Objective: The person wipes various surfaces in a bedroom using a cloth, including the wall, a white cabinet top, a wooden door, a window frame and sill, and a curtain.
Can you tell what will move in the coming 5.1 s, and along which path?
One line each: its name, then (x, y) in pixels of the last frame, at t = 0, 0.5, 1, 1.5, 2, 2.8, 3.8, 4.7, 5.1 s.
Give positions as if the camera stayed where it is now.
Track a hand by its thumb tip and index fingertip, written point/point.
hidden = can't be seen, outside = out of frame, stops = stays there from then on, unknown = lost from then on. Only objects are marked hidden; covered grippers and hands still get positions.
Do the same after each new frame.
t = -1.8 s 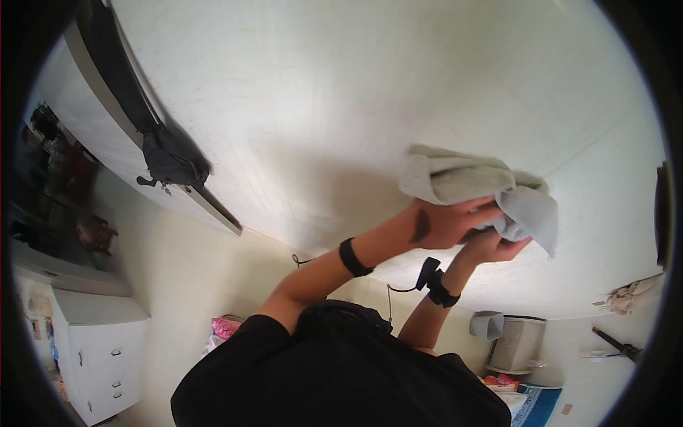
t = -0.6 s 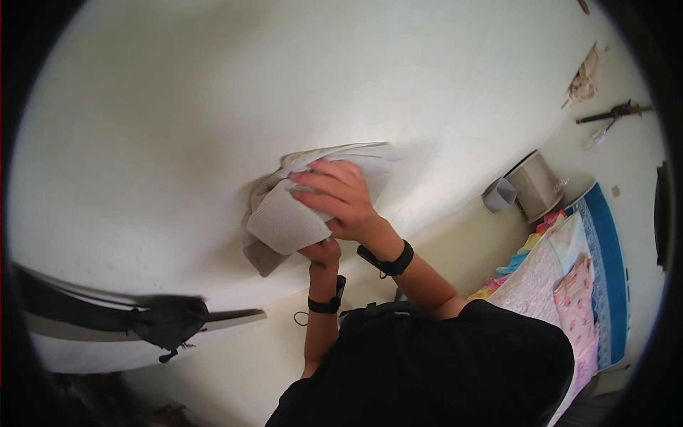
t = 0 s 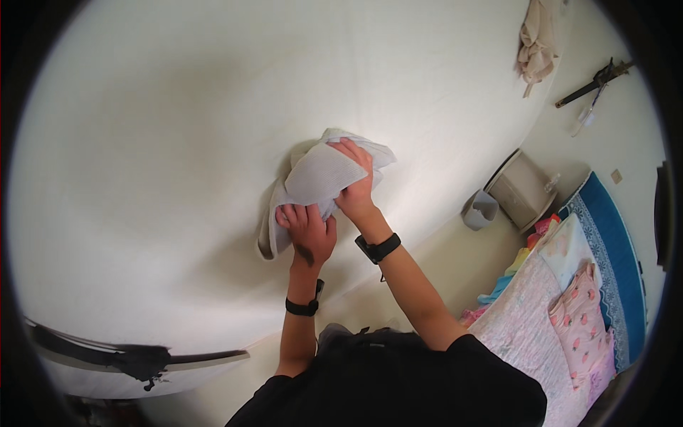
light grey cloth: (320, 179) (360, 167) (448, 126) (488, 120) (501, 118) (503, 111) (532, 97) (501, 110) (484, 121)
left hand: (326, 217)/(306, 189) (382, 183)/(356, 172) (455, 154)/(443, 141) (488, 136)/(483, 127) (499, 130)/(491, 116) (499, 154)/(494, 146) (535, 106)/(534, 98) (498, 126)/(497, 108) (480, 139)/(479, 115)
right hand: (330, 172)/(324, 152) (363, 169)/(350, 155) (461, 115)/(459, 99) (496, 117)/(498, 105) (514, 131)/(512, 118) (524, 93)/(523, 85) (534, 94)/(536, 93) (507, 111)/(506, 96) (488, 123)/(489, 111)

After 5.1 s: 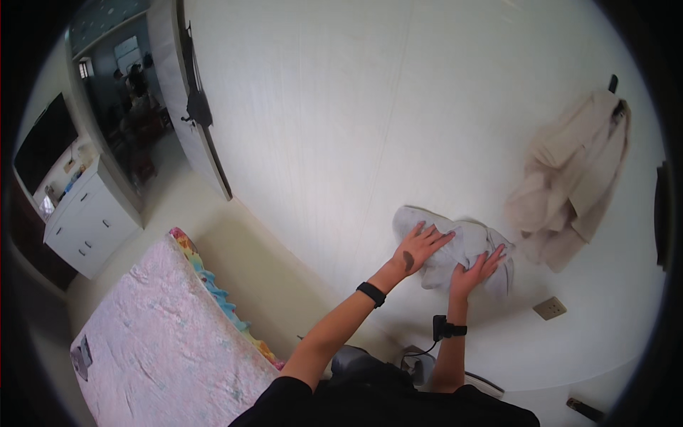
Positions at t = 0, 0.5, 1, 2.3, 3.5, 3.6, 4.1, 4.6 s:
light grey cloth: (457, 248) (380, 169) (309, 125) (235, 102) (182, 81) (183, 82) (182, 88) (172, 80)
left hand: (428, 249)/(452, 229) (351, 167)/(362, 156) (297, 122)/(305, 112) (221, 116)/(227, 109) (179, 83)/(181, 77) (179, 84)/(182, 78) (179, 91)/(182, 87) (166, 78)/(167, 76)
right hand: (466, 262)/(479, 252) (389, 175)/(416, 167) (317, 135)/(333, 127) (235, 102)/(242, 96) (183, 87)/(184, 78) (183, 88)/(185, 80) (182, 90)/(183, 85) (174, 89)/(176, 85)

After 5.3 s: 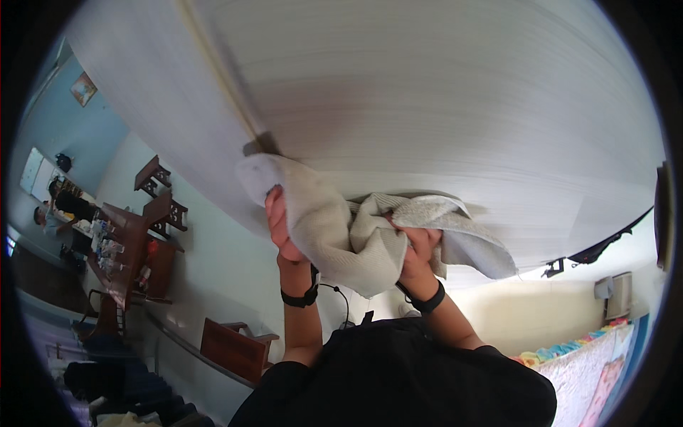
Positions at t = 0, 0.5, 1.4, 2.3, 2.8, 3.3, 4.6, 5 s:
light grey cloth: (357, 230) (327, 250) (442, 236) (542, 268) (538, 268) (532, 266) (437, 267) (411, 270)
left hand: (323, 223)/(304, 206) (335, 258)/(331, 246) (438, 249)/(429, 224) (530, 286)/(530, 278) (532, 284)/(529, 275) (525, 281)/(532, 266) (422, 274)/(424, 259) (409, 280)/(395, 269)
right hand: (372, 244)/(375, 232) (336, 265)/(325, 252) (457, 242)/(468, 230) (549, 268)/(554, 259) (544, 273)/(548, 264) (540, 272)/(544, 263) (464, 279)/(458, 270) (442, 279)/(432, 274)

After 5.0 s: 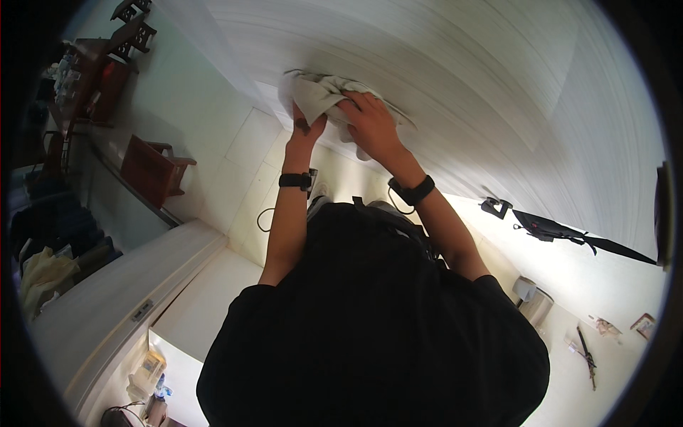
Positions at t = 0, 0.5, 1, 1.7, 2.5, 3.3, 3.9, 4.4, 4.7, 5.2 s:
light grey cloth: (326, 98) (526, 169) (482, 205) (477, 198) (317, 326) (217, 367) (209, 378) (206, 391) (204, 397) (207, 390)
left hand: (323, 115)/(312, 96) (500, 150)/(526, 138) (463, 198)/(483, 190) (463, 203)/(477, 193) (308, 342)/(298, 326) (223, 377)/(210, 376) (219, 384)/(204, 384) (218, 399)/(203, 398) (215, 404)/(202, 403) (219, 399)/(209, 395)
right hand: (354, 121)/(342, 104) (535, 197)/(552, 192) (494, 222)/(503, 207) (481, 208)/(490, 193) (326, 314)/(309, 307) (227, 358)/(212, 356) (214, 372)/(203, 369) (219, 385)/(203, 385) (213, 390)/(197, 391) (215, 386)/(205, 388)

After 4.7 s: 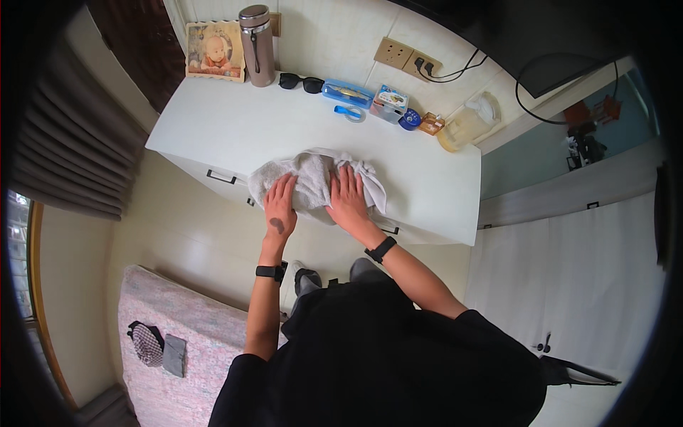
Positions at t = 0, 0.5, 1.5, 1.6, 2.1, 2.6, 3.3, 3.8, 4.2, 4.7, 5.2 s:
light grey cloth: (313, 184) (355, 197) (444, 197) (443, 205) (400, 200) (306, 161) (224, 127) (213, 119) (209, 120) (182, 141) (207, 149)
left hand: (286, 203)/(297, 177) (327, 215)/(334, 196) (427, 206)/(434, 183) (427, 211)/(433, 187) (380, 199)/(383, 177) (283, 154)/(278, 137) (213, 125)/(213, 110) (204, 113)/(208, 98) (195, 126)/(199, 110) (167, 148)/(172, 129) (187, 166)/(187, 143)
right hand: (331, 203)/(336, 175) (373, 214)/(368, 195) (449, 200)/(454, 180) (448, 211)/(454, 190) (394, 214)/(412, 193) (304, 173)/(317, 150) (222, 139)/(234, 118) (210, 130)/(224, 110) (210, 130)/(224, 110) (176, 153)/(190, 133) (197, 169)/(207, 148)

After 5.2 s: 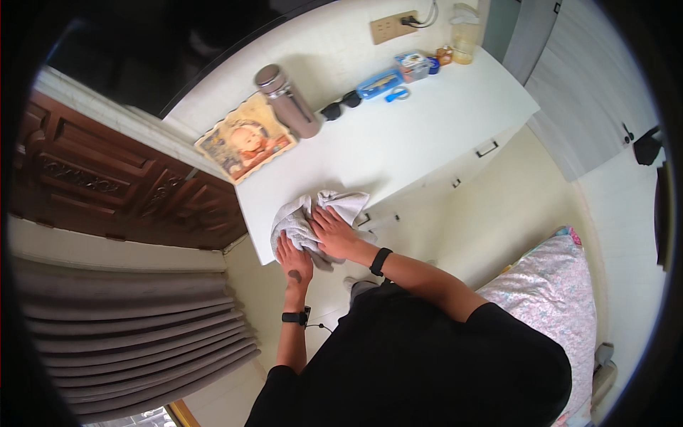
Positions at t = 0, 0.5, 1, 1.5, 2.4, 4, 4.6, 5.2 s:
light grey cloth: (309, 222) (434, 161) (484, 135) (498, 118) (488, 90) (375, 175) (309, 220) (291, 218)
left hand: (304, 251)/(286, 235) (425, 198)/(415, 169) (479, 154)/(471, 130) (494, 130)/(482, 108) (489, 101)/(472, 86) (365, 182)/(343, 177) (304, 233)/(282, 224) (294, 242)/(277, 227)
right hand: (319, 243)/(312, 221) (442, 176)/(443, 150) (493, 149)/(492, 128) (513, 124)/(503, 102) (480, 78)/(465, 64) (383, 181)/(373, 163) (320, 224)/(308, 209) (302, 219)/(293, 201)

